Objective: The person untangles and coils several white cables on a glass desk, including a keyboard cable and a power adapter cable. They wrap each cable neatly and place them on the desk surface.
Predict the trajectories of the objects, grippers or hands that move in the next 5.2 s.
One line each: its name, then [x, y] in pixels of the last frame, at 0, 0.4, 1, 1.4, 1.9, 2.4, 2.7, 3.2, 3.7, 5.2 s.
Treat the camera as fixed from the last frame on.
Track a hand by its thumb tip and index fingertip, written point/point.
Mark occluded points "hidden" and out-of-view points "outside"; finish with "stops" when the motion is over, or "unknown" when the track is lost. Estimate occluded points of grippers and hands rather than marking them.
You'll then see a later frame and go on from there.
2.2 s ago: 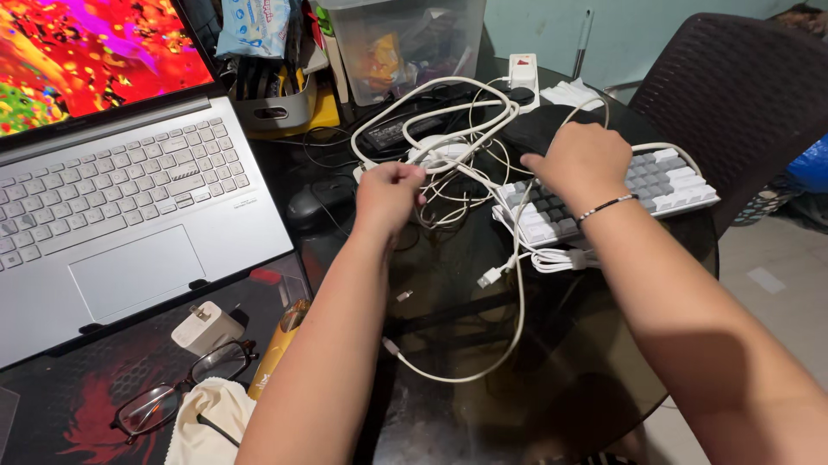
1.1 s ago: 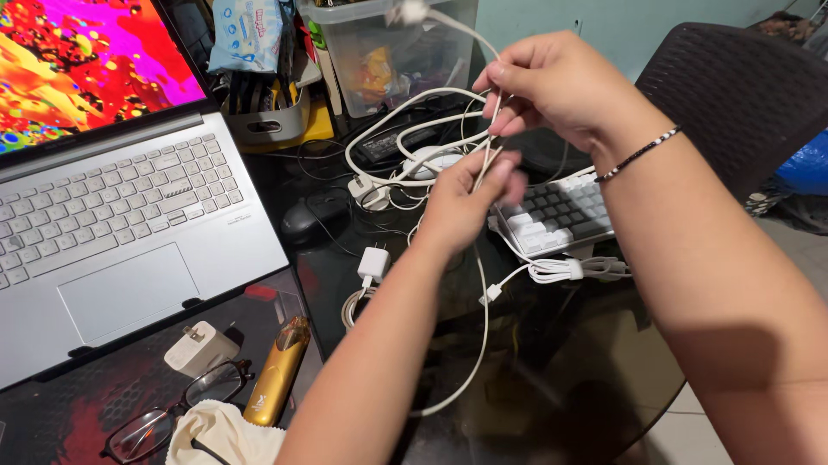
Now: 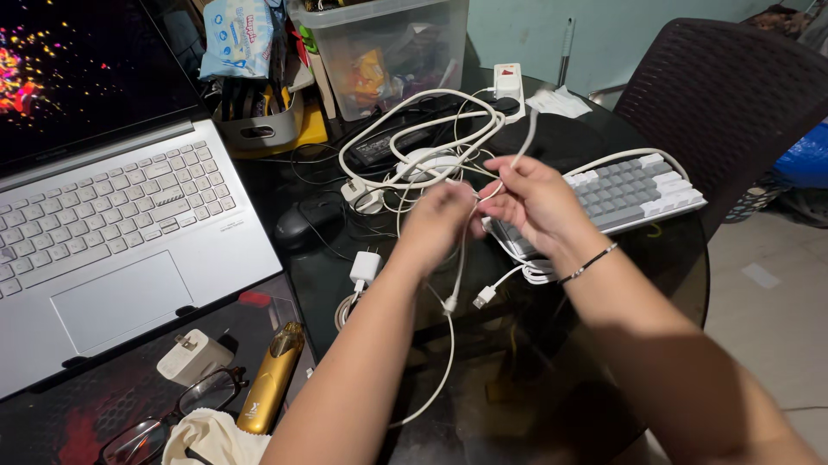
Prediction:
short white USB cable: [486, 196] [506, 208] [451, 212] [434, 224] [450, 223] [458, 218] [438, 217] [462, 237] [478, 225] [390, 282]
left hand: [468, 197]/[474, 195] [424, 228]/[426, 225] [434, 199]/[455, 190] [386, 193]/[398, 194] [424, 194]/[435, 197] [473, 209]/[471, 214] [442, 199]/[471, 219] [446, 193]/[455, 256] [463, 215]/[472, 244] [379, 308]/[341, 255]
right hand: [507, 165]/[490, 165] [563, 160]/[543, 151] [456, 227]/[460, 251] [463, 216]/[482, 207] [456, 222]/[445, 208] [468, 225]/[464, 194] [470, 215]/[447, 196] [466, 246]/[452, 227] [483, 221]/[484, 209] [396, 314]/[395, 292]

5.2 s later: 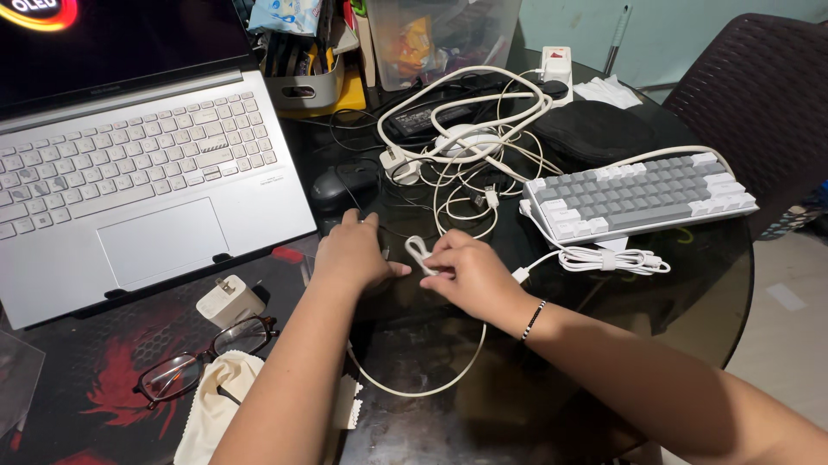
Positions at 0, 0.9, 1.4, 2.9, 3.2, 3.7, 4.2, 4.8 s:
short white USB cable: [420, 254] [424, 254] [429, 269] [410, 249] [410, 257] [434, 245] stops
white charger with coiled beige cable: hidden [357, 237] [352, 248] [387, 233] [386, 235] [390, 231] [383, 245] [383, 245]
white cable with chunky USB plug: [467, 207] [467, 207] [467, 207] [467, 207] [467, 207] [470, 214] [580, 190] [619, 227]
left hand: [407, 278]/[372, 224] [406, 264]/[418, 250] [423, 263]/[407, 251] [401, 287]/[378, 212] [399, 296]/[375, 213] [402, 254]/[385, 199] [438, 239]/[438, 221] [492, 231]/[479, 185]
right hand: [424, 286]/[424, 264] [427, 285]/[431, 259] [422, 289]/[421, 264] [407, 273]/[409, 244] [413, 267]/[414, 247] [476, 250]/[475, 239] [590, 145]/[588, 153] [657, 199]/[628, 204]

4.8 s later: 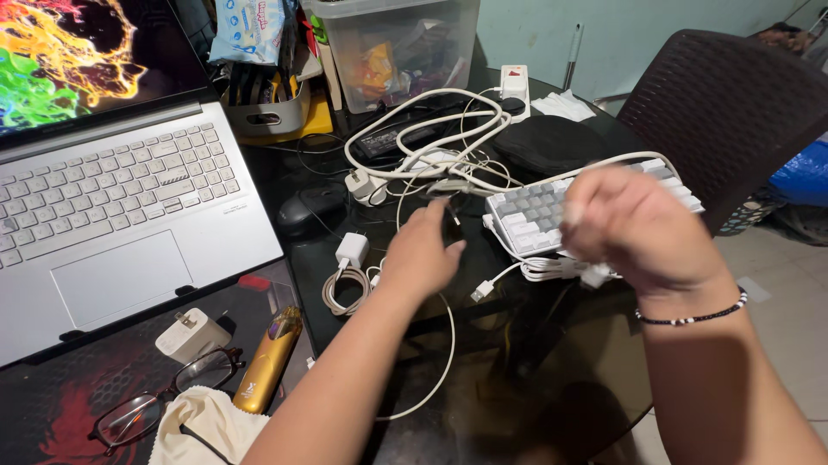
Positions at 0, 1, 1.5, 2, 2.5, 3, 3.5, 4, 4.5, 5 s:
thick white power strip cord with plug: [424, 137] [423, 138] [425, 134] [424, 137] [426, 97] outside [528, 45] [499, 79] [479, 149] [456, 139]
white cable with chunky USB plug: [569, 239] [474, 323] stops
left hand: [460, 245]/[445, 200] [365, 191]/[358, 165] [383, 204]/[366, 179] [403, 203]/[386, 177] [413, 127]/[386, 104] [460, 137]/[444, 140] [521, 138]/[516, 150] [535, 149]/[528, 155] [480, 66]/[491, 82] [381, 39]/[398, 48]
right hand: [601, 211]/[576, 217] [458, 182]/[466, 161] [448, 224]/[458, 221] [444, 193]/[432, 166] [470, 98]/[466, 92] outside [554, 26]/[547, 20] [536, 73]/[526, 70] [516, 134]/[497, 101] [522, 122]/[516, 119]

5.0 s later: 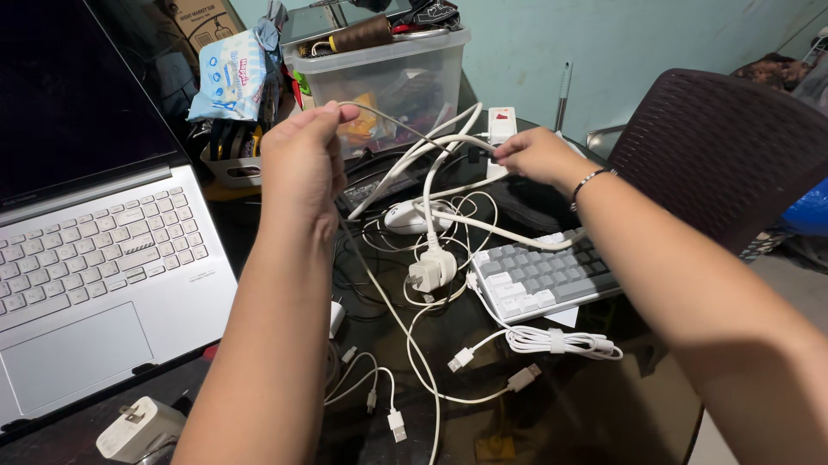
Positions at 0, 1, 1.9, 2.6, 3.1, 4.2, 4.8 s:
white three-pin adapter with long cable: [502, 134] [502, 134] [495, 131] [492, 126] [497, 87] outside [475, 278]
thick white power strip cord with plug: [433, 187] [411, 157] [377, 379] stops
left hand: [333, 104]/[353, 111] [488, 251]/[448, 227] [497, 174]/[494, 150] [486, 160]/[493, 143] [486, 165]/[483, 160] [492, 199]/[479, 185] outside
right hand: [504, 165]/[498, 160] [481, 163]/[469, 162] [497, 144]/[494, 121] [495, 138]/[486, 119] [505, 84]/[491, 80] outside [445, 232]/[434, 222]

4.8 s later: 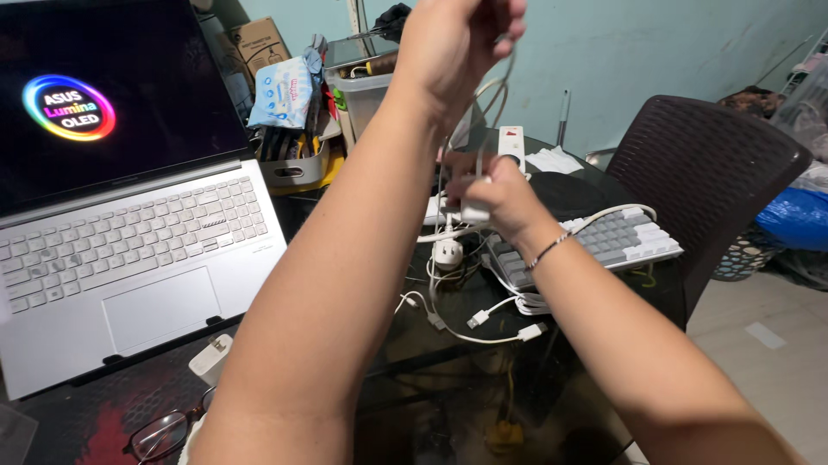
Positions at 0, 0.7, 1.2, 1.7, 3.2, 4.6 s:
white three-pin adapter with long cable: [477, 204] [511, 204] [485, 281] [463, 288] [466, 252] [388, 136]
left hand: outside/[496, 9] outside/[402, 44] [408, 246]/[404, 259] [459, 313]/[451, 265] [405, 274]/[386, 257] [372, 195]/[384, 211]
right hand: [458, 189]/[450, 183] [511, 156]/[499, 175] [496, 253]/[480, 244] [481, 246]/[464, 230] [456, 265]/[461, 248] [456, 229]/[473, 234]

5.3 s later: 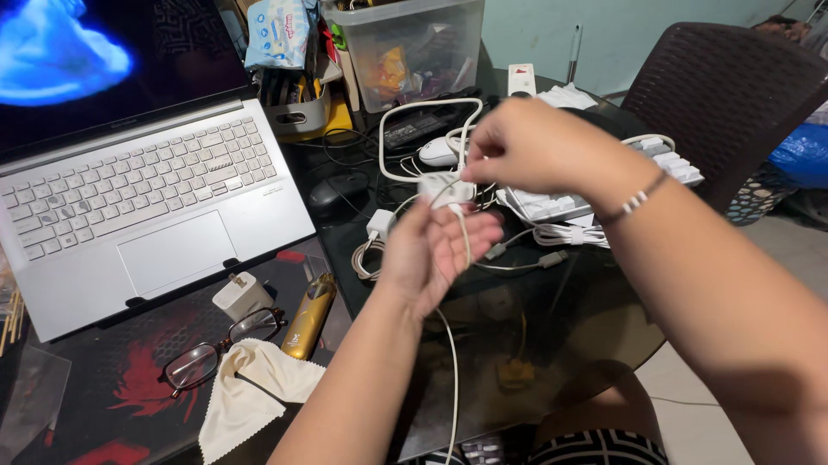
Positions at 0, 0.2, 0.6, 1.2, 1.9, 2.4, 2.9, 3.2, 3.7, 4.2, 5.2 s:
white three-pin adapter with long cable: [446, 191] [414, 175] [433, 151] [466, 192] [452, 150] [377, 157] [502, 244] [427, 193] [428, 149] [491, 228] [510, 234]
left hand: [421, 192]/[476, 205] [377, 177]/[451, 181] [421, 178]/[462, 184] [459, 219]/[473, 220] [432, 197]/[438, 218] [380, 180]/[411, 179] [475, 254]/[470, 274] [425, 206]/[445, 205] [418, 180]/[433, 204] [488, 240]/[492, 255] [482, 216]/[470, 257]
right hand: [472, 179]/[479, 172] [490, 205]/[493, 225] [472, 275]/[471, 289] [460, 178]/[466, 159] [480, 220]/[470, 219] [461, 220]/[465, 216] [477, 210]/[475, 202] [447, 214]/[449, 209] [472, 245]/[476, 250] [480, 215]/[485, 209] [509, 200]/[516, 185]

